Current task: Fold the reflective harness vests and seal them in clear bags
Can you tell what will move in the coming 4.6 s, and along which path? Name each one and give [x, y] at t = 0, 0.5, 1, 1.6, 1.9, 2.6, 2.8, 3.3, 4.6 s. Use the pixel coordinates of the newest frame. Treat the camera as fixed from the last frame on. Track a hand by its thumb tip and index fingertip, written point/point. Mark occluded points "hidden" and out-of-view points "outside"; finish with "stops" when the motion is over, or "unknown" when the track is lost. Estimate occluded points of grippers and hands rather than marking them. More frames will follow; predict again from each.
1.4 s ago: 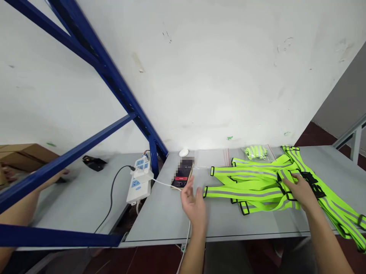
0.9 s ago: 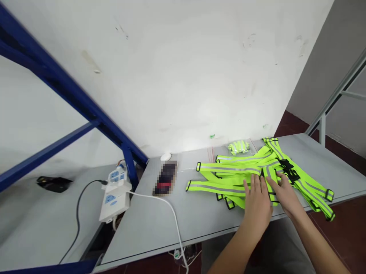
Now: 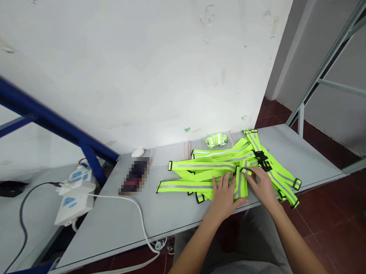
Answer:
neon yellow reflective harness vest: [217, 179] [218, 178] [217, 178] [216, 178] [216, 177] [215, 177] [215, 176] [214, 175] [210, 175]
left hand: [246, 198]/[238, 177] [247, 200]/[245, 183] [248, 193]/[241, 168] [244, 191]/[246, 179] [249, 191]/[248, 178] [244, 177]/[244, 174] [240, 175]/[242, 178] [236, 170]/[239, 170] [236, 191]/[237, 177]
right hand: [246, 174]/[247, 167] [241, 173]/[243, 169] [249, 171]/[247, 170] [239, 164]/[239, 164] [243, 154]/[247, 148] [245, 163]/[243, 160] [249, 184]/[243, 181] [240, 196]/[235, 193] [236, 177]/[239, 185]

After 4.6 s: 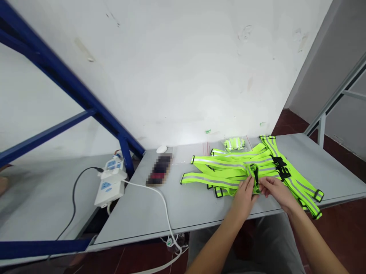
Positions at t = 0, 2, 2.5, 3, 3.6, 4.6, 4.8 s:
neon yellow reflective harness vest: [230, 174] [235, 171] [226, 173] [208, 173] [234, 169] [238, 166] [239, 168]
left hand: [255, 193]/[256, 179] [197, 162]/[202, 155] [185, 169]/[187, 164] [160, 175]/[158, 170] [192, 155]/[190, 152] [204, 142]/[205, 141] [211, 145]/[196, 143]
right hand: [258, 178]/[259, 187] [267, 160]/[267, 159] [253, 163]/[260, 158] [238, 158]/[247, 153] [264, 160]/[267, 157] [263, 168]/[263, 163] [260, 168]/[261, 165]

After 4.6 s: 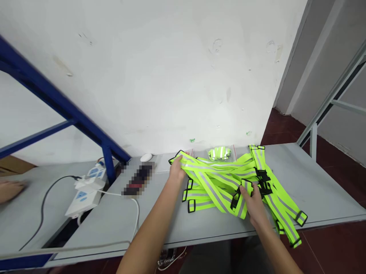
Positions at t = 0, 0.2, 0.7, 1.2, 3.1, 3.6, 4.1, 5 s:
neon yellow reflective harness vest: [217, 181] [217, 184] [207, 183] [197, 191] [201, 199] [191, 193] [195, 203] [201, 187]
left hand: [185, 154]/[187, 152] [188, 158]/[175, 155] [202, 203]/[216, 205] [190, 193]/[200, 184] [194, 186]/[203, 184] [192, 183]/[203, 177] [196, 188]/[205, 183] [202, 166]/[216, 170]
right hand: [242, 186]/[245, 179] [238, 186]/[243, 180] [225, 193]/[225, 184] [210, 212]/[199, 209] [190, 208]/[192, 205] [189, 199]/[187, 186] [206, 205]/[194, 198] [200, 213]/[194, 207]

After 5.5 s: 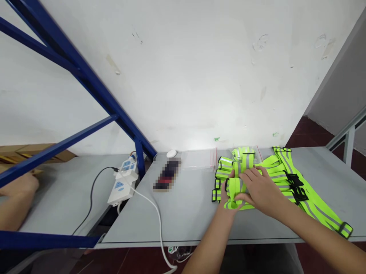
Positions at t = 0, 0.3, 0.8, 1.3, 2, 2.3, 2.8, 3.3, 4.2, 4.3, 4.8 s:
neon yellow reflective harness vest: [239, 184] [238, 178] [246, 167] [254, 164] [255, 174] [256, 169] [233, 163] [225, 169] [247, 168] [246, 166] [248, 178]
left hand: [236, 173]/[242, 170] [229, 158]/[240, 160] [252, 177]/[246, 175] [250, 168]/[248, 165] [254, 161]/[253, 161] [250, 167]/[251, 168] [229, 167]/[231, 163] [219, 164]/[221, 172] [256, 180]/[250, 179] [251, 177]/[242, 177] [244, 168]/[241, 162]
right hand: [236, 191]/[241, 182] [251, 189]/[247, 186] [252, 172]/[255, 163] [254, 163]/[250, 154] [260, 159]/[254, 158] [258, 155]/[255, 151] [235, 154]/[234, 150] [222, 168]/[220, 163] [248, 166]/[240, 155] [247, 165]/[240, 156] [243, 167]/[234, 155]

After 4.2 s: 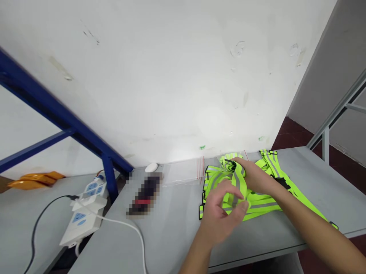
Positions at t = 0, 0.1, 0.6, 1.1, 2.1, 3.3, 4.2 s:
neon yellow reflective harness vest: [234, 183] [234, 180] [237, 196] [234, 192] [230, 199] [226, 209] [224, 201]
left hand: [244, 198]/[239, 197] [240, 195]/[230, 195] [231, 185]/[228, 176] [233, 179]/[231, 171] [239, 188]/[238, 183] unknown
right hand: [237, 178]/[227, 167] [235, 179]/[227, 168] [230, 184]/[221, 169] [227, 179]/[225, 166] [218, 172]/[233, 174] [215, 214]/[225, 203] [227, 207]/[219, 193]

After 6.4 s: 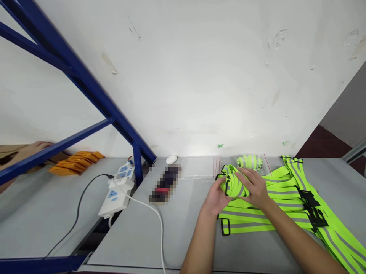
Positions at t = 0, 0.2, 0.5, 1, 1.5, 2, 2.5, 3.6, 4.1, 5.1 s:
neon yellow reflective harness vest: [234, 183] [235, 189] [227, 193] [225, 192] [225, 186] [231, 192] [232, 190] [233, 192] [232, 191] [236, 186]
left hand: [227, 175]/[233, 174] [227, 177]/[230, 178] [218, 179]/[229, 181] [223, 196]/[226, 185] [219, 191]/[220, 179] [216, 181]/[230, 182] [227, 192]/[232, 187] [236, 192]/[231, 179] [231, 189]/[228, 179] [205, 177]/[212, 173]
right hand: [235, 198]/[235, 173] [237, 198]/[233, 179] [227, 206]/[220, 185] [230, 202]/[225, 173] [225, 182]/[228, 178] [231, 187]/[235, 178] [229, 190]/[231, 180] [233, 172]/[232, 170] [232, 178]/[230, 164] [231, 189]/[232, 185]

